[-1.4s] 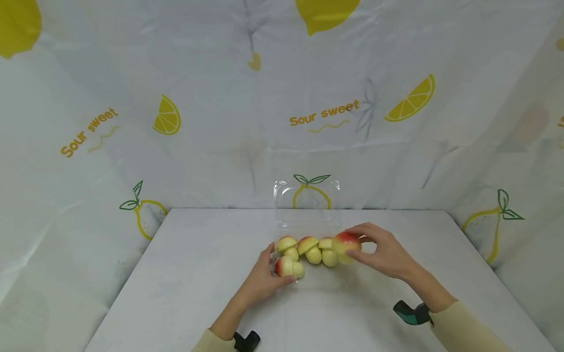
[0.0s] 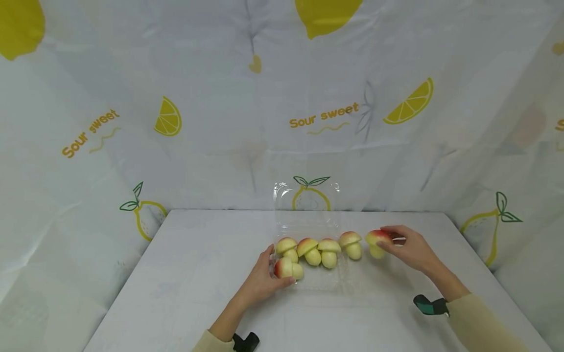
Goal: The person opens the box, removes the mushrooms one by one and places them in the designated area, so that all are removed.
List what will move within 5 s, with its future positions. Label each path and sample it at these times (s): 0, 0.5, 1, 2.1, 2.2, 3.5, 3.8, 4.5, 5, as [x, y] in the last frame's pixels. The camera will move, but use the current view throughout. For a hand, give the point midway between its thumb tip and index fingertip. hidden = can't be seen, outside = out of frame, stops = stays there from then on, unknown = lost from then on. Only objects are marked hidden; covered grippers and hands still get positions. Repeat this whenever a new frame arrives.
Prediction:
right hand: [388, 237] [386, 240] [383, 239] [383, 235] [380, 235] [331, 245] [322, 250] [304, 260] [297, 265]

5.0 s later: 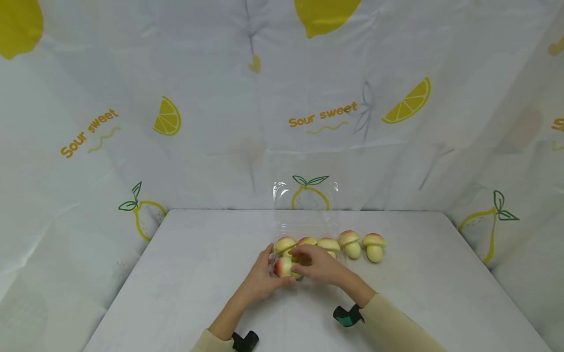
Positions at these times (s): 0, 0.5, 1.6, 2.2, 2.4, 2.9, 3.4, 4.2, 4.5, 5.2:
yellow toy mushroom with red-tipped cap: [286, 268] [286, 268] [292, 262] [298, 256] [302, 254] [314, 252] [328, 249] [356, 244] [368, 242] [390, 238]
right hand: [296, 264] [293, 266] [300, 259] [306, 251] [310, 250] [325, 249] [339, 247] [371, 243] [382, 241] [407, 234]

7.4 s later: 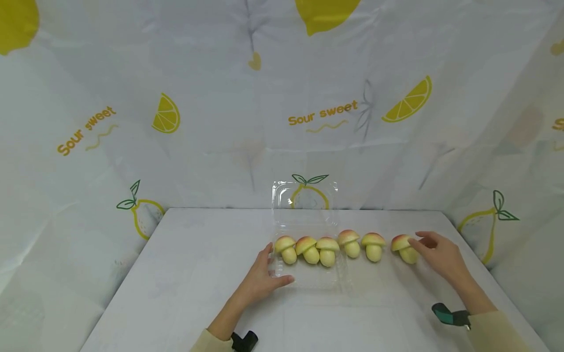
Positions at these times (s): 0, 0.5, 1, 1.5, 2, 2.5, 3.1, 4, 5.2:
right hand: [422, 239] [415, 237] [396, 238] [376, 241] [359, 242] [346, 242] [334, 243] [316, 242] [312, 243]

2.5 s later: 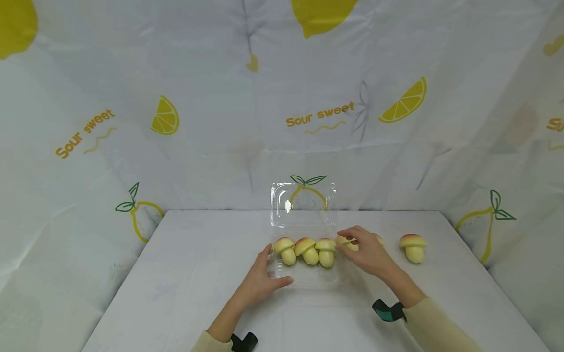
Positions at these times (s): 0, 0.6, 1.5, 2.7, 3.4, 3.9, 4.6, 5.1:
yellow toy mushroom with red-tipped cap: [307, 250] [307, 250] [307, 250] [309, 248] [320, 248] [337, 245] [362, 247] [379, 252]
right hand: [345, 242] [332, 244] [315, 243] [311, 244] [322, 241] [342, 240] [370, 243] [390, 246]

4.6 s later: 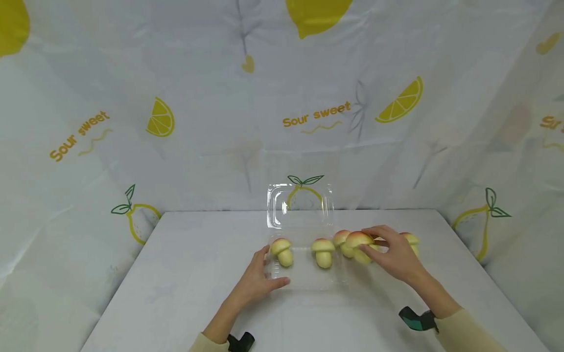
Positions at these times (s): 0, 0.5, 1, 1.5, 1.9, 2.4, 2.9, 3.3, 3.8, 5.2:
yellow toy mushroom with red-tipped cap: [360, 246] [376, 251] [387, 255] [392, 261] [392, 261] [393, 262] stops
right hand: [367, 243] [387, 245] [398, 248] [403, 254] [403, 254] [404, 252] [405, 252] [403, 249] [385, 247] [342, 244]

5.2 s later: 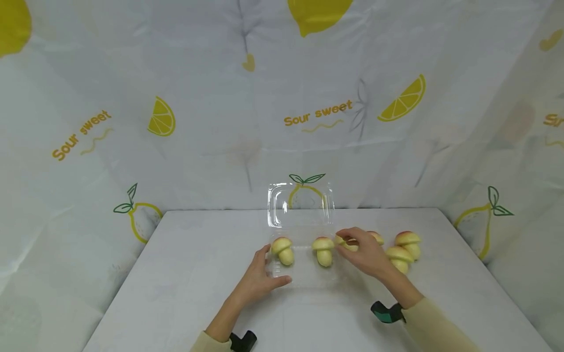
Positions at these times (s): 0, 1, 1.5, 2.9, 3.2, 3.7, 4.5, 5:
yellow toy mushroom with red-tipped cap: [323, 251] [318, 251] [311, 251] [313, 247] [320, 248] [339, 249] [363, 252] [366, 263]
right hand: [344, 243] [324, 247] [316, 246] [319, 242] [325, 243] [345, 244] [374, 247] [375, 257]

